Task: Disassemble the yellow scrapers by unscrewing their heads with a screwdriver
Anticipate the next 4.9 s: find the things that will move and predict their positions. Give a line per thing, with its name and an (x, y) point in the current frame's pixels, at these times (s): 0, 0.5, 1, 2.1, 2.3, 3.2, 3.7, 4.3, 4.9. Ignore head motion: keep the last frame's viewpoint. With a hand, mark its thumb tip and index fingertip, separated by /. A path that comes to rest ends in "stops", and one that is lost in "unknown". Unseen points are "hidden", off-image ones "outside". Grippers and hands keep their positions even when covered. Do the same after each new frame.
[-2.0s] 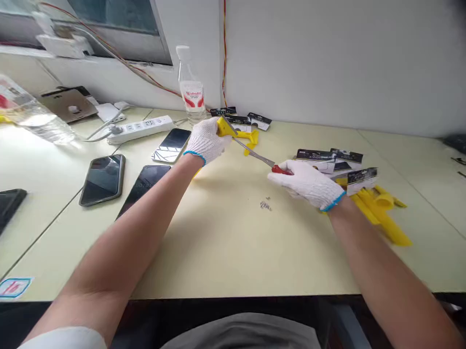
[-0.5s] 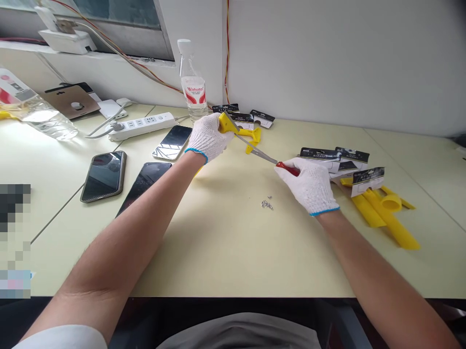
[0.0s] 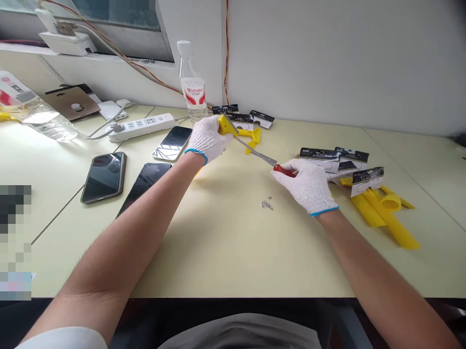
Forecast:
yellow scraper: (221, 127) (223, 128) (223, 128) (224, 129) (223, 128) (222, 126) (225, 129) (222, 127) (228, 142)
red-handled screwdriver: (269, 163) (270, 163) (270, 163) (270, 164) (271, 163) (269, 162) (272, 166) (277, 159) (280, 157)
left hand: (231, 137)/(229, 134) (233, 139)/(229, 137) (232, 139)/(229, 136) (234, 139)/(229, 137) (232, 137)/(228, 136) (229, 138)/(224, 136) (233, 140)/(227, 139) (231, 139)/(229, 135) (239, 147)/(240, 146)

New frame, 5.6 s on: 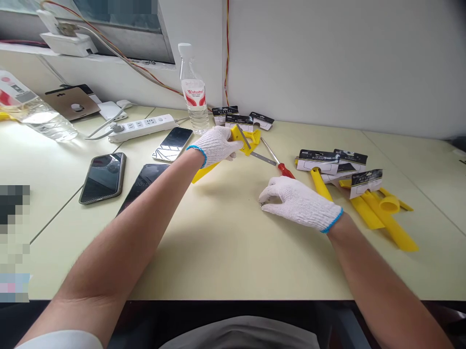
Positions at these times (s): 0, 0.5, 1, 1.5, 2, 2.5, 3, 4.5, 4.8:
yellow scraper: (228, 144) (228, 146) (228, 146) (228, 145) (250, 150) (270, 162) (272, 164) (261, 176) (262, 176)
left hand: (241, 147)/(238, 151) (240, 145)/(235, 151) (243, 147)/(236, 152) (241, 146)/(236, 152) (254, 158)/(248, 156) (274, 170)/(266, 171) (273, 171)/(269, 174) (278, 175)/(277, 182) (279, 177)/(275, 182)
right hand: (262, 200)/(261, 191) (270, 192)/(271, 190) (266, 193)/(266, 188) (267, 187)/(266, 177) (268, 170)/(271, 172) (279, 167)/(279, 169) (276, 165)/(278, 167) (279, 166)/(282, 166) (279, 166)/(283, 164)

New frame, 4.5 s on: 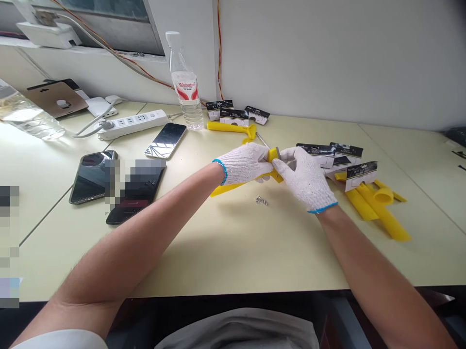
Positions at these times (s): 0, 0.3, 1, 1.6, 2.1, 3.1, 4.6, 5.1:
yellow scraper: (256, 171) (257, 170) (255, 170) (228, 150) (211, 138) (214, 141) hidden (222, 134)
red-handled screwdriver: (264, 142) (264, 142) (264, 142) (275, 156) (284, 137) (264, 155) (268, 156) (267, 160)
left hand: (273, 169)/(271, 176) (273, 171)/(270, 176) (271, 170)/(274, 173) (244, 144)/(244, 144) (225, 132)/(226, 129) (231, 135)/(228, 136) unknown
right hand: (274, 160)/(277, 160) (274, 160)/(278, 158) (278, 156)/(277, 154) (282, 170)/(290, 172) (281, 151)/(278, 159) (268, 164)/(272, 170) (274, 165)/(284, 174) (271, 165)/(276, 179)

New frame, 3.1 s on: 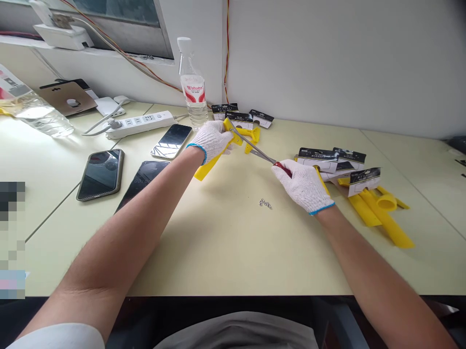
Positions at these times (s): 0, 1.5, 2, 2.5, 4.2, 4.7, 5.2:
yellow scraper: (220, 143) hidden (228, 136) (228, 132) (228, 132) hidden hidden
right hand: (272, 167)/(276, 174) (278, 168)/(288, 178) (275, 169)/(280, 182) (271, 174)/(278, 180) (273, 172)/(280, 175) (272, 171)/(277, 184) (274, 169)/(279, 176)

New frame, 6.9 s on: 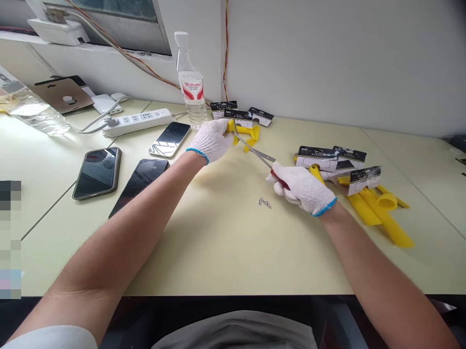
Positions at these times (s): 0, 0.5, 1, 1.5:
red-handled screwdriver: (267, 165) (273, 157) (269, 164) (268, 165)
right hand: (273, 163)/(270, 184) (276, 165)/(280, 170) (268, 175)/(279, 180) (273, 163)/(273, 182)

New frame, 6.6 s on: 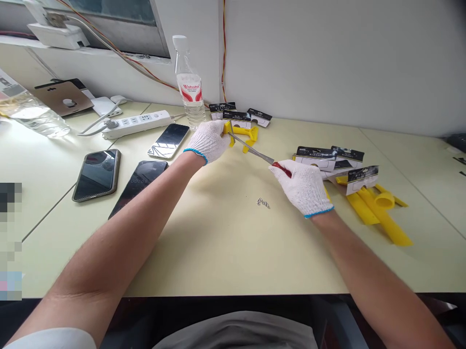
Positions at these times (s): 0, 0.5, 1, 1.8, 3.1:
right hand: (272, 168)/(275, 175) (271, 172)/(278, 174) (270, 165)/(275, 183) (271, 165)/(278, 180) (274, 159)/(277, 180)

